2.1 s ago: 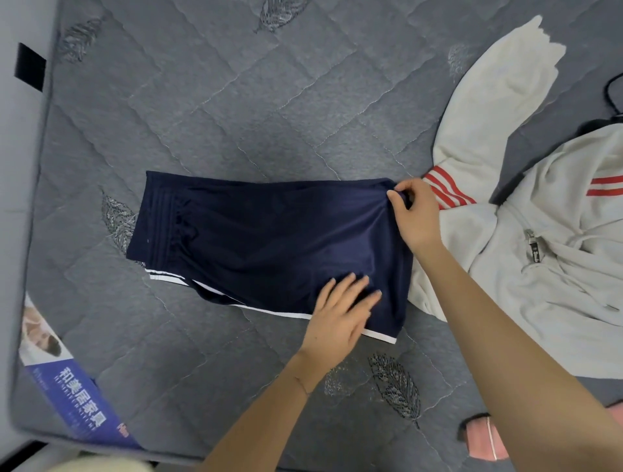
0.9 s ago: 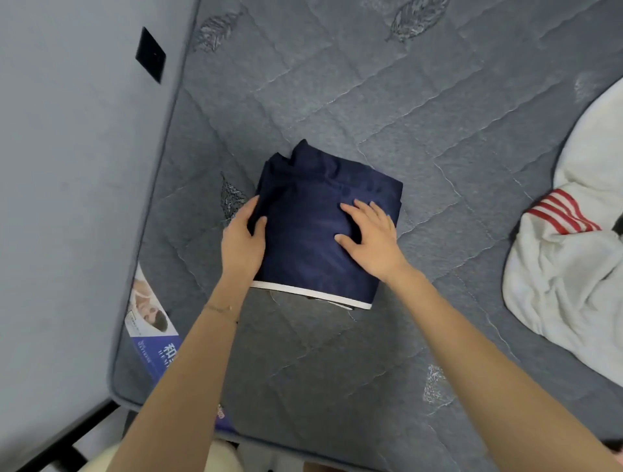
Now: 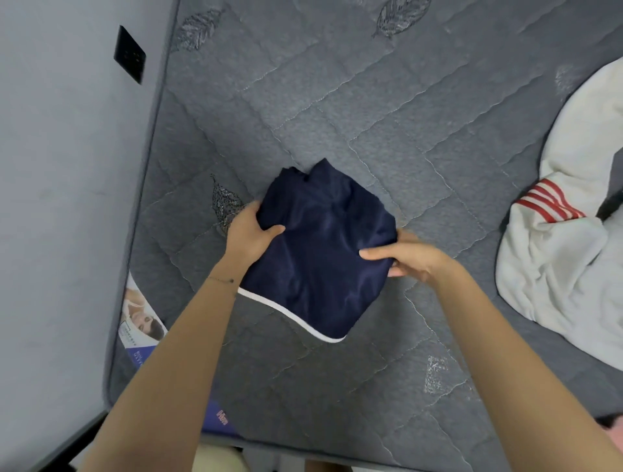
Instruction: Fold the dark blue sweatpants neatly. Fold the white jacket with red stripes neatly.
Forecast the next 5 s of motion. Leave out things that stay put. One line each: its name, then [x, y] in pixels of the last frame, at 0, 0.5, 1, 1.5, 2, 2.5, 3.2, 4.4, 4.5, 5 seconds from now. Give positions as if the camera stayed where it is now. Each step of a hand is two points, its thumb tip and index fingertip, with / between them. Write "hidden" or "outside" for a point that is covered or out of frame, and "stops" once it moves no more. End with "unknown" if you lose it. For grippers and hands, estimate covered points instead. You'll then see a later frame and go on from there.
dark blue sweatpants: [319, 248] [328, 251] [321, 268] [284, 312] [201, 348] [194, 349] [207, 344] [197, 342] stops
left hand: [284, 225]/[269, 202] [294, 234]/[236, 221] [289, 274]/[280, 268] [246, 329]/[235, 315] [151, 371]/[120, 336] [150, 351]/[133, 330] [162, 338]/[144, 321] outside outside outside
right hand: [356, 259]/[358, 238] [356, 245]/[386, 225] [344, 252]/[337, 242] [311, 313]/[306, 298] [218, 379]/[230, 357] [199, 386]/[212, 367] [221, 361]/[233, 346] outside outside outside

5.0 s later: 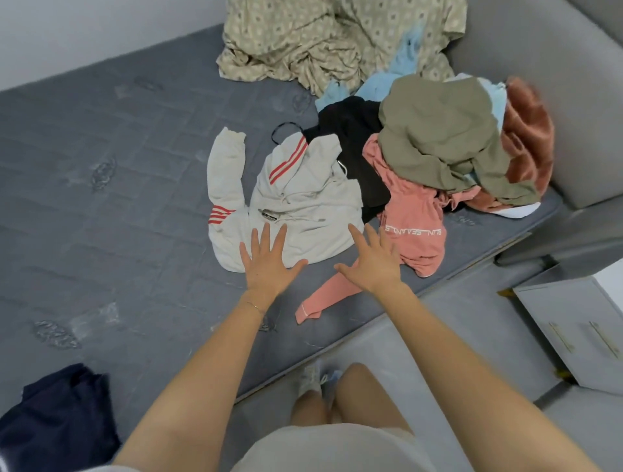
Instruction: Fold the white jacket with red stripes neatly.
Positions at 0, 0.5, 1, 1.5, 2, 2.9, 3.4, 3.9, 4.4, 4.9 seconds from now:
white jacket with red stripes: [292, 206] [292, 206] [292, 206] [289, 223] [286, 206] [158, 223] [58, 268] [74, 297] [94, 282] [116, 265]
left hand: [305, 258]/[282, 224] [294, 230]/[273, 207] [282, 218]/[264, 202] [261, 216]/[260, 210] [263, 192]/[256, 200] outside outside outside outside outside
right hand: [336, 262]/[352, 222] [328, 227]/[338, 197] [318, 216]/[326, 192] [304, 214]/[312, 218] [300, 173]/[310, 181] [81, 86]/[137, 99] outside outside outside outside

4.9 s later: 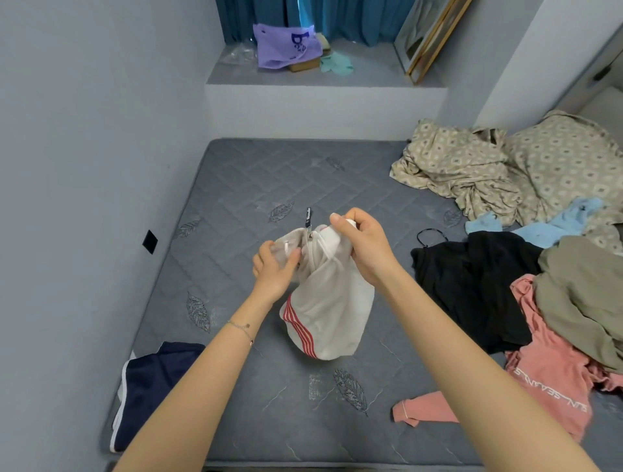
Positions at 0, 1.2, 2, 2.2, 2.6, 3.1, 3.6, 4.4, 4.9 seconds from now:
white jacket with red stripes: [331, 297] [311, 370] outside [355, 407] [326, 319] [331, 319] [336, 327] [357, 318] [363, 317]
left hand: [297, 249]/[281, 247] [303, 242]/[277, 276] [296, 239]/[241, 290] [316, 226]/[281, 248] [319, 241]/[303, 248] [324, 275]/[318, 263] [345, 302]/[343, 289] [388, 289]/[398, 282] [400, 278]/[397, 280]
right hand: [329, 217]/[348, 232] [339, 283]/[362, 307] [419, 267]/[475, 314] [373, 252]/[409, 277] [355, 256]/[370, 265] [356, 281]/[367, 275] [358, 321]/[362, 329] [392, 294]/[394, 294] [395, 311]/[397, 317]

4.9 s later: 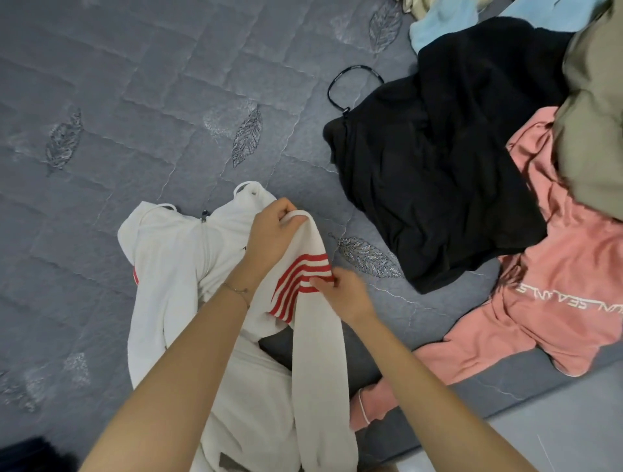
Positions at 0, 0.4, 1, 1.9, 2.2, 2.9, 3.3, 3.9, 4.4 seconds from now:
white jacket with red stripes: [248, 326] [240, 311] [238, 302] [252, 283] [241, 283] [223, 317] [229, 328] [229, 328] [237, 314]
left hand: [300, 216]/[294, 222] [350, 233]/[356, 232] [341, 188]/[343, 193] [435, 204]/[433, 213] [416, 189]/[413, 199] [310, 251]/[288, 219] [190, 318]/[166, 285] [109, 340]/[101, 319] [134, 335]/[133, 345]
right hand: [310, 278]/[316, 285] [347, 228]/[369, 249] [382, 243]/[393, 252] [434, 218]/[446, 229] [477, 217]/[511, 232] [362, 247]/[380, 214] [231, 307]/[248, 265] [143, 331]/[147, 287] [126, 292]/[120, 282]

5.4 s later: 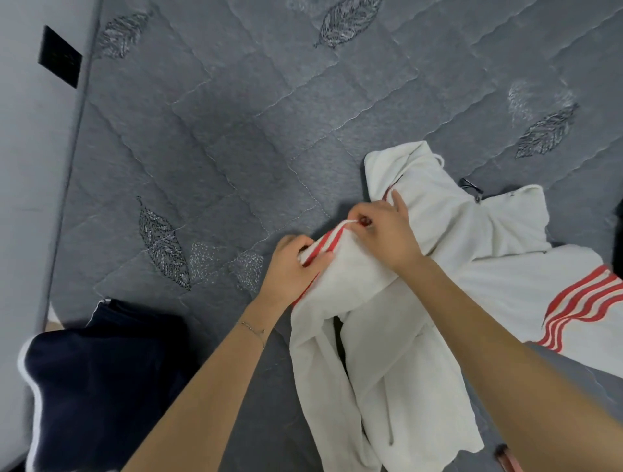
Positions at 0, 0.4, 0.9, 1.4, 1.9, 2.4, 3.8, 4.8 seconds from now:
white jacket with red stripes: [414, 297] [410, 292] [411, 295] [401, 302] [389, 307] [373, 308] [403, 303] [426, 326]
left hand: [329, 253]/[314, 261] [294, 225]/[295, 228] [277, 281]/[277, 293] [227, 254]/[245, 263] [211, 283]/[216, 298] [176, 271]/[174, 283] [271, 294]/[257, 248] [388, 428]/[375, 425]
right hand: [352, 219]/[354, 222] [307, 217]/[298, 196] [304, 208]/[304, 210] [241, 224]/[245, 231] [244, 213]/[242, 216] [183, 220]/[194, 235] [305, 286]/[325, 246] [448, 433]/[475, 464]

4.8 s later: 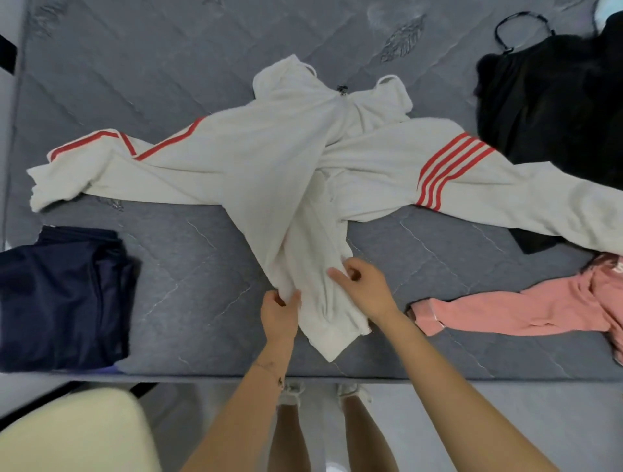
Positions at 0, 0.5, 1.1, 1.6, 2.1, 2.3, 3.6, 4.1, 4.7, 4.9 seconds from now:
white jacket with red stripes: [307, 190] [291, 197] [298, 202] [326, 233] [334, 237] [328, 228] [328, 228] [335, 219] [329, 220] [316, 226]
left hand: [298, 292]/[289, 293] [207, 288]/[213, 290] [230, 303]/[231, 288] [246, 334]/[234, 336] [268, 363]/[240, 336] [289, 364]/[263, 330] [484, 207]/[467, 163] [560, 198]/[548, 163] [578, 179]/[571, 178] [509, 186]/[496, 166]
right hand: [332, 268]/[351, 282] [328, 278]/[359, 263] [350, 279]/[348, 282] [455, 344]/[447, 341] [435, 391]/[442, 383] [410, 378]/[437, 354] [536, 204]/[569, 173] [614, 205]/outside [572, 175]/[567, 151] [523, 170]/[511, 146]

